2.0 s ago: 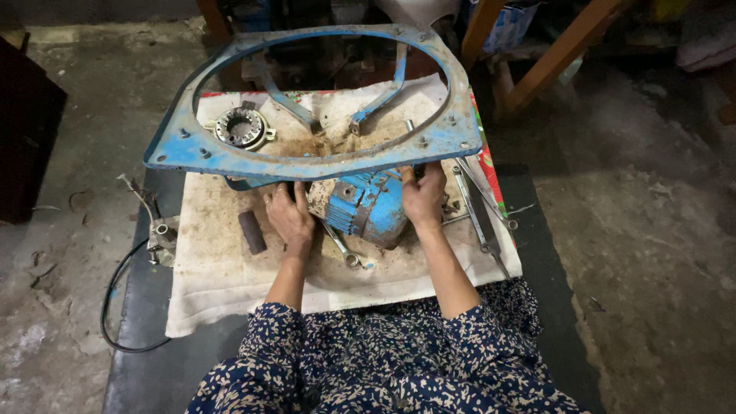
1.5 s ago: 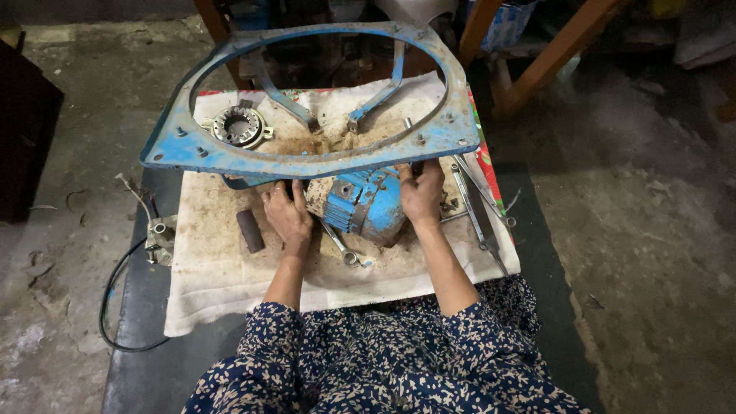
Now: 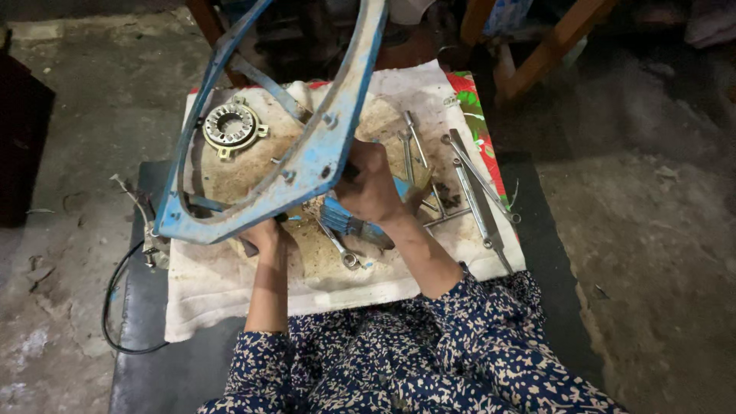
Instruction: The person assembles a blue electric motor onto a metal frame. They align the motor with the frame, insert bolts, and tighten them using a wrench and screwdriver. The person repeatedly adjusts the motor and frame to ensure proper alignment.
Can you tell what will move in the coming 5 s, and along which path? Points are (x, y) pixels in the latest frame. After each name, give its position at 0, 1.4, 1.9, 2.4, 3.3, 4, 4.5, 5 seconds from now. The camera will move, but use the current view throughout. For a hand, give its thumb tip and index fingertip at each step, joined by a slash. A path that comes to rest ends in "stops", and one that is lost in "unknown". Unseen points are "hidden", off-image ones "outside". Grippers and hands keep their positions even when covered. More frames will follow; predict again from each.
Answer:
blue metal frame: (282, 132) (257, 124) (218, 113) (222, 132) (241, 135) (249, 137) (273, 141) (299, 158)
blue electric motor: (359, 216) (359, 216) (359, 216) (359, 216) (359, 216) (357, 202) (367, 191) (369, 190)
left hand: (262, 196)/(256, 193) (336, 162)/(329, 172) (296, 197)/(284, 204) (308, 216)/(297, 231) (339, 228)/(292, 165) (316, 210)/(291, 172) (319, 199)/(302, 188) (321, 216)/(310, 199)
right hand: (325, 172)/(322, 160) (354, 74)/(348, 64) (346, 87)/(340, 75) (348, 94)/(348, 77) (318, 209)/(311, 189) (347, 241)/(389, 178) (361, 208)/(402, 175) (363, 211)/(401, 180)

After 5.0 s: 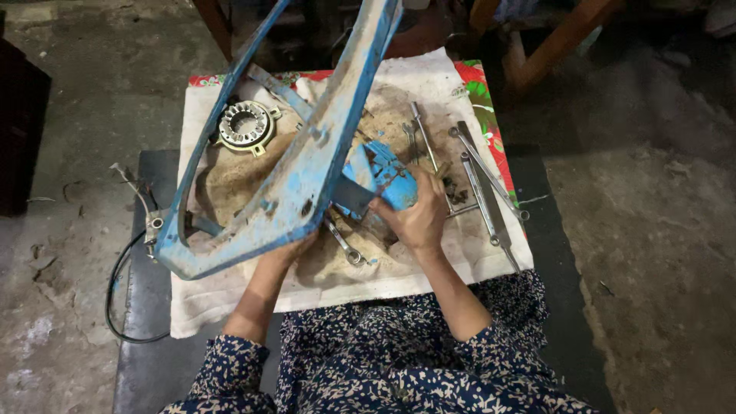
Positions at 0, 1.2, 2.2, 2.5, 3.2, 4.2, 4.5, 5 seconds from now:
blue metal frame: (305, 144) (285, 141) (239, 130) (254, 136) (251, 128) (262, 130) (267, 130) (198, 109)
blue electric motor: (377, 178) (368, 190) (346, 159) (342, 162) (339, 161) (336, 160) (336, 152) (331, 156)
left hand: (327, 203)/(316, 186) (325, 143)/(336, 144) (285, 123)/(291, 116) (281, 124)/(308, 124) (283, 130)/(297, 128) (334, 194)/(326, 167) (314, 186)/(339, 196) (267, 136)/(299, 164)
right hand: (370, 199)/(409, 167) (374, 209)/(423, 181) (376, 170)/(397, 142) (376, 173)/(389, 151) (369, 163)/(384, 138) (324, 192)/(353, 140) (333, 173)/(354, 132) (312, 197)/(349, 138)

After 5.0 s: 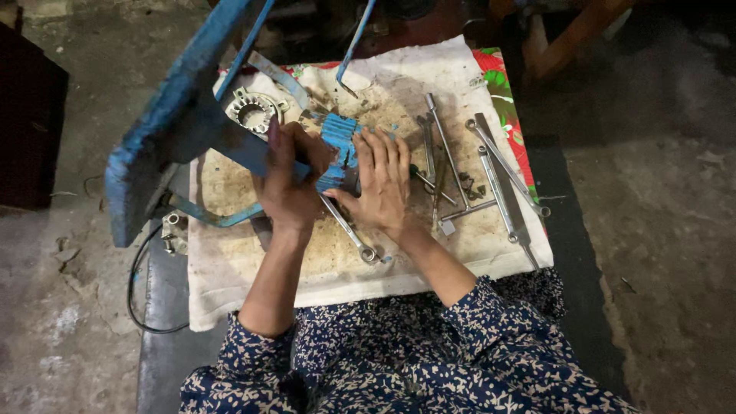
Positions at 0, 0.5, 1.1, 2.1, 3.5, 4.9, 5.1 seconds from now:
blue metal frame: (207, 109) (233, 117) (232, 119) (263, 122) (245, 96) (229, 62) (232, 65)
blue electric motor: (343, 152) (344, 151) (358, 148) (358, 148) (336, 156) (337, 187) (337, 187)
left hand: (277, 135)/(310, 161) (308, 145)/(326, 152) (323, 143)/(304, 131) (175, 251)/(187, 240) (208, 161)/(195, 183) (301, 127)/(279, 78) (340, 170)/(331, 80)
right hand: (324, 194)/(361, 133) (325, 194)/(360, 134) (344, 168)/(316, 146) (319, 163)/(328, 188) (336, 192)/(343, 110) (313, 146)/(316, 135) (321, 158)/(314, 131)

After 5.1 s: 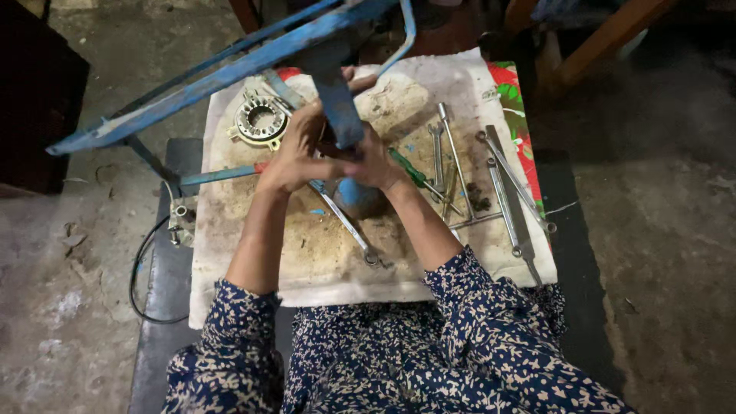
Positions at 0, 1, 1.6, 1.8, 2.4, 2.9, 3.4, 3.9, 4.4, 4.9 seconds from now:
blue metal frame: (253, 67) (226, 70) (234, 59) (229, 63) (230, 63) (234, 66) (238, 58) (241, 66) (225, 57) (230, 60)
blue electric motor: (354, 186) (355, 166) (359, 164) (359, 157) (359, 164) (360, 166) (363, 163) (368, 162) (363, 174) (350, 166)
left hand: (351, 169)/(348, 84) (345, 75)/(340, 112) (353, 90)/(343, 122) (343, 85)/(347, 106) (356, 85)/(343, 119) (359, 84)/(358, 111) (356, 92)/(357, 114) (352, 106)/(358, 98) (345, 119)/(350, 111) (358, 120)/(359, 119)
right hand: (331, 160)/(326, 134) (350, 191)/(379, 136) (355, 187)/(376, 138) (360, 177)/(382, 128) (353, 183)/(380, 134) (354, 183)/(383, 130) (350, 185)/(381, 132) (355, 174)/(365, 138) (361, 136)/(373, 99) (335, 201)/(368, 126)

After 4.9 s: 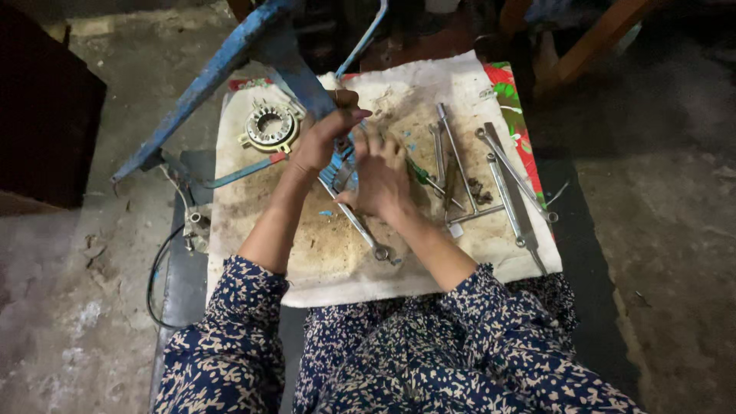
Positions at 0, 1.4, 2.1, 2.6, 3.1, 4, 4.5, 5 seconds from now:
blue metal frame: (224, 67) (227, 43) (229, 48) (226, 50) (231, 50) (235, 49) (212, 52) (228, 62)
blue electric motor: (347, 167) (360, 159) (357, 160) (356, 157) (357, 156) (359, 158) (360, 153) (370, 162)
left hand: (352, 120)/(353, 119) (380, 93)/(366, 105) (380, 90)/(363, 104) (382, 85)/(356, 106) (380, 90)/(354, 107) (379, 89)/(356, 105) (370, 85)/(356, 87) (374, 82)/(357, 84)
right hand: (335, 202)/(364, 126) (346, 191)/(374, 130) (345, 189)/(374, 132) (344, 186)/(374, 132) (347, 186)/(381, 118) (339, 188)/(381, 118) (361, 169)/(393, 125) (487, 188)/(485, 177)

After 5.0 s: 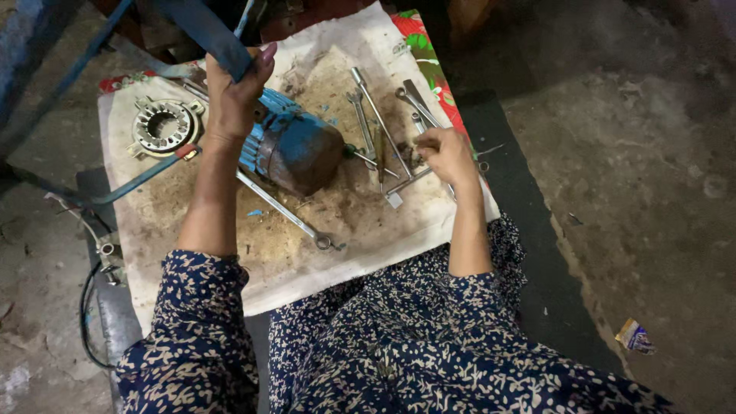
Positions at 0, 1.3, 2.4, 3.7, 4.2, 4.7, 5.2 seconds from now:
blue metal frame: (81, 58) (71, 71) (71, 72) (71, 44) (76, 43) (81, 44) (76, 48)
small dark bolt: hidden hidden (409, 134) (326, 109) (301, 108) (276, 108) (276, 103)
left hand: (272, 55)/(253, 60) (274, 54)/(258, 58) (273, 55)/(258, 62) (283, 60)/(261, 78) (283, 57)/(259, 85) (285, 57)/(268, 84) (281, 56)/(272, 86)
right hand: (424, 148)/(420, 137) (402, 136)/(403, 130) (413, 140)/(406, 128) (331, 115)/(331, 103) (270, 112)/(265, 101) (270, 115)/(268, 98) (268, 110)/(264, 87)

